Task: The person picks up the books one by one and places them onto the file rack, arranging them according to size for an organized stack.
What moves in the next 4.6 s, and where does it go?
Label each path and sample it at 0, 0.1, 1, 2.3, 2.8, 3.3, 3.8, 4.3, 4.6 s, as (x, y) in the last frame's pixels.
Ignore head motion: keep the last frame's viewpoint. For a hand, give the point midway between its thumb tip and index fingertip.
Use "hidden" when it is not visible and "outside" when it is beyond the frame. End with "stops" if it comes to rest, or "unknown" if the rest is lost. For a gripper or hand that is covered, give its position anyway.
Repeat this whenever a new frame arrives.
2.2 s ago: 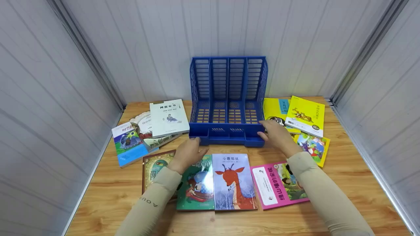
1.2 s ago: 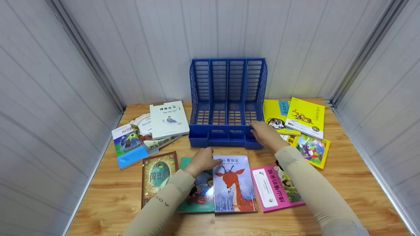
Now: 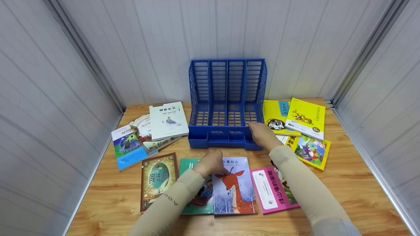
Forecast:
lavender book with orange deer cover: (234, 185) (234, 185) (235, 185) (235, 187) (234, 184) (229, 178) (223, 170) (218, 161) (215, 156)
left hand: (223, 168) (223, 169) (223, 165) (224, 164) (223, 161) (217, 156) (209, 150) (201, 144) (197, 142)

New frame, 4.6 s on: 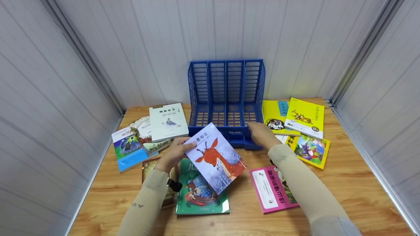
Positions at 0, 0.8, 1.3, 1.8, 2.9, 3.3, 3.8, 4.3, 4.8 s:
lavender book with orange deer cover: (215, 157) (212, 143) (211, 138) (211, 136) (218, 126) (222, 126) (224, 127) (227, 129) (227, 125)
left hand: (196, 142) (188, 135) (188, 133) (188, 131) (197, 125) (201, 125) (205, 128) (208, 132) (208, 125)
right hand: (246, 124) (247, 127) (246, 126) (246, 116) (225, 139) (225, 139) (227, 138) (231, 131) (233, 126)

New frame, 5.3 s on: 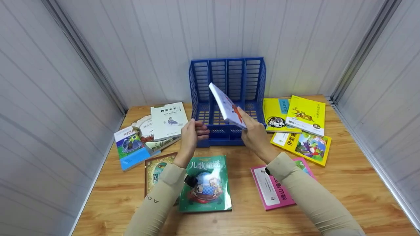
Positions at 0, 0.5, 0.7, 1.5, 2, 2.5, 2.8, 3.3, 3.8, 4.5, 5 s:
lavender book with orange deer cover: (228, 107) (231, 97) (230, 94) (222, 88) (217, 89) (213, 95) (212, 94) (209, 92) (204, 99) (202, 105) (208, 104)
left hand: (196, 121) (197, 128) (199, 132) (200, 143) stops
right hand: (240, 116) (234, 108) (231, 107) (220, 101) (214, 101) (209, 100) (209, 100) (206, 102) (203, 109) (204, 114) (207, 113)

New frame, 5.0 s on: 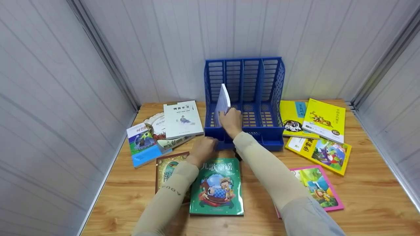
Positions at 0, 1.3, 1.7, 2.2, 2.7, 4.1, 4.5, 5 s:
lavender book with orange deer cover: (222, 105) (239, 111) stops
left hand: (213, 145) (215, 141) (212, 144) (210, 156) (211, 162) (210, 163) (207, 163) (206, 160)
right hand: (221, 114) (236, 117) (242, 122) (249, 129) (254, 138) (256, 148) (253, 148) (252, 147)

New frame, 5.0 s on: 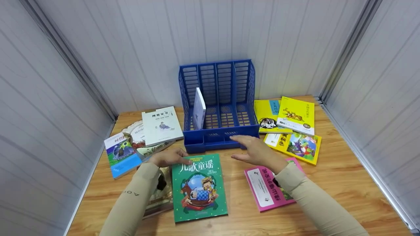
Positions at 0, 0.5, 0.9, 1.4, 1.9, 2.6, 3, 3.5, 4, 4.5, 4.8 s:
green nursery rhyme book: (199, 186) (205, 174) (210, 163) (215, 144) (223, 131) (224, 131) (224, 133) (222, 134) (220, 132) (217, 120) (227, 110)
left hand: (186, 163) (189, 156) (191, 150) (195, 137) (200, 130) (201, 132) (203, 134) (207, 136) (206, 130) (195, 129) (191, 129)
right hand: (228, 146) (224, 145) (222, 145) (220, 145) (219, 147) (221, 142) (222, 139) (223, 140) (225, 135) (229, 129) (231, 126)

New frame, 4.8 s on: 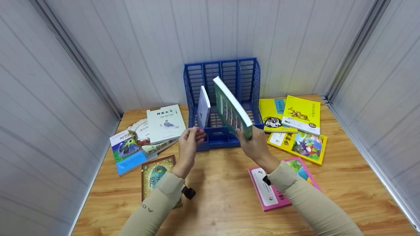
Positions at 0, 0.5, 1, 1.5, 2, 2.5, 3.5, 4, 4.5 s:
green nursery rhyme book: (232, 109) (236, 108) (229, 101) (223, 97) (217, 95) (208, 95) (205, 94) (202, 96) (195, 105)
left hand: (196, 127) (190, 133) (192, 138) (198, 141) (199, 145) stops
right hand: (235, 125) (235, 119) (228, 111) (220, 106) (215, 105) (206, 103) (203, 102) (200, 109) (196, 115)

